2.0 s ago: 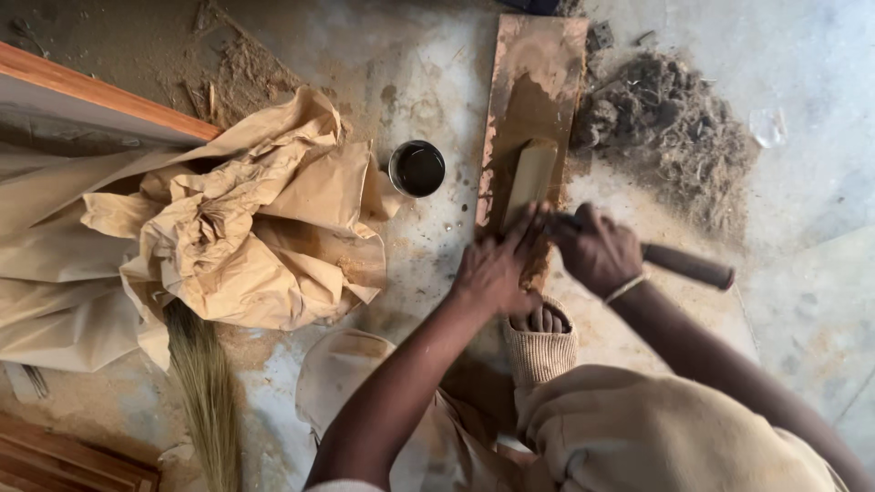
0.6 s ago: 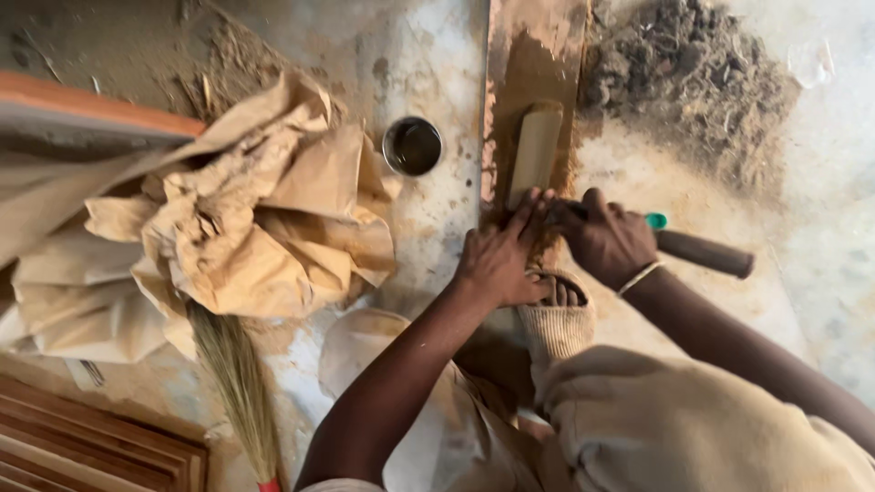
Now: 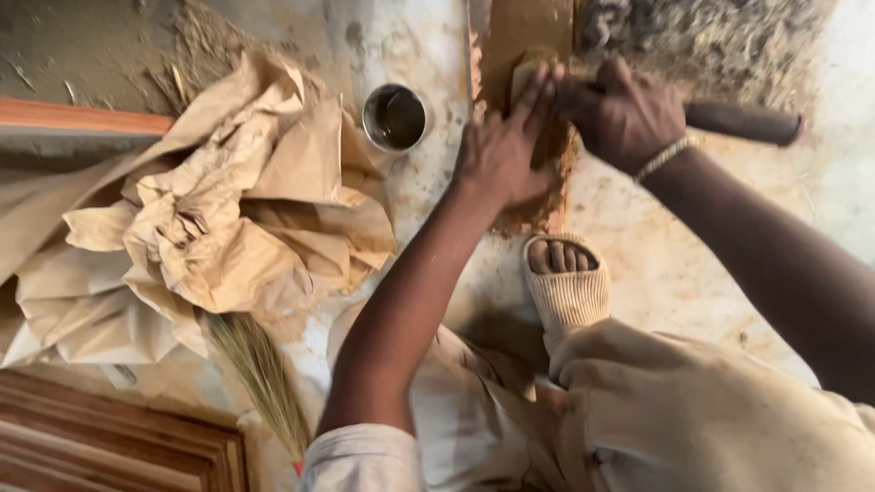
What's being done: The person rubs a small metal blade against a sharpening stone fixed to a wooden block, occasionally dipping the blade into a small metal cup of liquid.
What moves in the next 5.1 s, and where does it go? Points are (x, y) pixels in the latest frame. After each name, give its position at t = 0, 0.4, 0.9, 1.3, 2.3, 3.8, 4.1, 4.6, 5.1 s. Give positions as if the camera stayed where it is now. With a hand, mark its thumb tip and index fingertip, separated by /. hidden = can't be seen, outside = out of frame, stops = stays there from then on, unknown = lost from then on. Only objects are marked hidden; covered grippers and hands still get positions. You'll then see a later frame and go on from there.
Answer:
metal chisel with a dark handle: (670, 111) (696, 138) (675, 142) (664, 185) (654, 187) hidden (649, 187) (711, 207) (690, 210)
left hand: (553, 186)/(541, 96) (567, 216)/(561, 117) (564, 206)/(550, 119) (565, 239)/(544, 154) (559, 237)/(536, 154) (589, 242)/(576, 188) (600, 234)/(595, 159) (586, 260)/(593, 169) (583, 273)/(581, 181)
right hand: (574, 118)/(559, 100) (585, 152)/(559, 129) (576, 161)/(550, 142) (580, 181)/(557, 163) (576, 181)/(564, 176) unknown

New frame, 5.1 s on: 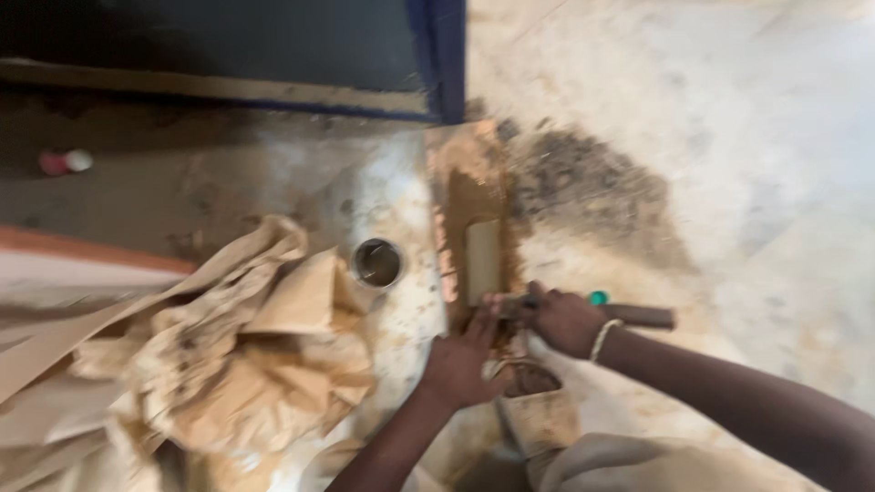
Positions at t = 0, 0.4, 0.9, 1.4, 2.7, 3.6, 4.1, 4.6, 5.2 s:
metal chisel with a dark handle: (585, 312) (604, 293) (604, 291) (623, 298) (615, 281) (580, 210) (586, 198) (590, 198) (589, 185)
left hand: (503, 371)/(490, 290) (519, 344)/(503, 269) (519, 332)/(503, 255) (542, 334)/(525, 251) (528, 322)/(514, 258) (518, 265)/(496, 204) (523, 278)/(502, 207) (524, 268)/(506, 198) (528, 247)/(506, 173)
right hand: (532, 315)/(512, 293) (539, 287)/(517, 277) (538, 272)/(513, 255) (548, 282)/(527, 273) (551, 277)/(525, 261) (530, 230)/(511, 210) (547, 227)/(517, 215) (544, 224)/(517, 211) (545, 204)/(520, 192)

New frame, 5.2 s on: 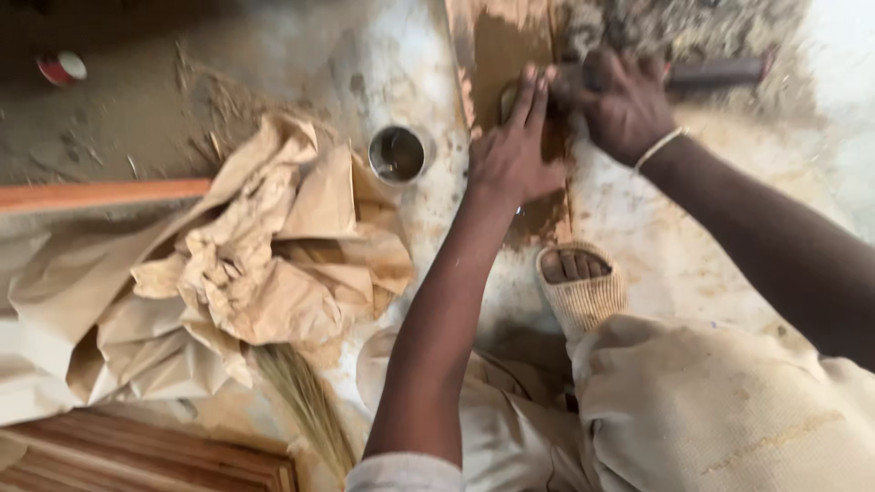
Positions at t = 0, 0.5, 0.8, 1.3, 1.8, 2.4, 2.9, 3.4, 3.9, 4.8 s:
metal chisel with a dark handle: (654, 75) (628, 107) (626, 178) (622, 176) (619, 183) (623, 187) (636, 178) (644, 151) (632, 168) (651, 145)
left hand: (565, 166)/(537, 68) (545, 194)/(519, 105) (550, 251)/(522, 164) (539, 256)/(518, 168) (531, 258)/(511, 171) (535, 271)/(522, 180) (550, 253)/(535, 153) (548, 238)/(530, 147) (557, 236)/(531, 149) (567, 202)/(556, 119)
right hand: (590, 103)/(557, 91) (574, 129)/(536, 111) (567, 196)/(532, 173) (571, 200)/(529, 176) (569, 201)/(529, 174) (576, 197)/(537, 181) (585, 185)/(546, 168) (591, 153)/(551, 135) (584, 171)/(540, 149) (601, 158)/(566, 120)

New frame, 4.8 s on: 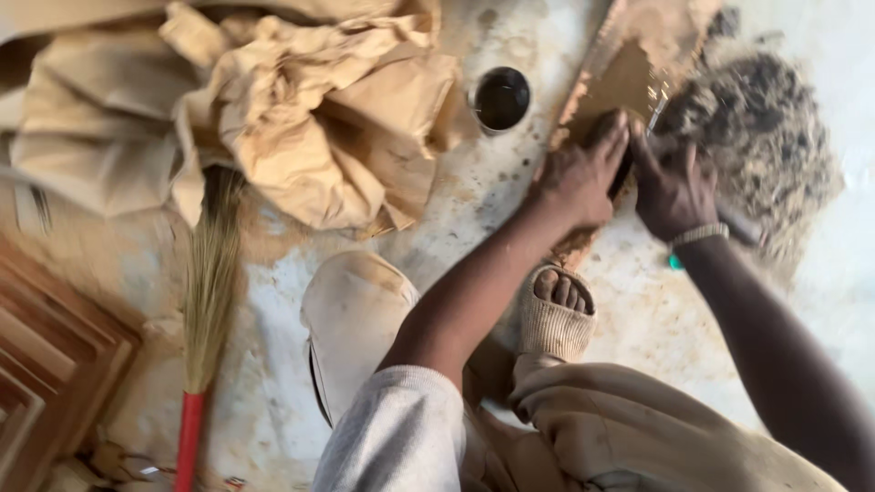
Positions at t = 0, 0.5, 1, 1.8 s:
metal chisel with a dark handle: (694, 189) (699, 169) (558, 73) (685, 137)
left hand: (597, 214)/(620, 135) (525, 204)/(527, 180) (496, 173)/(491, 151) (507, 184)/(499, 159)
right hand: (640, 187)/(627, 139) (618, 176)/(621, 180) (493, 116)/(503, 104) (651, 135)/(638, 119)

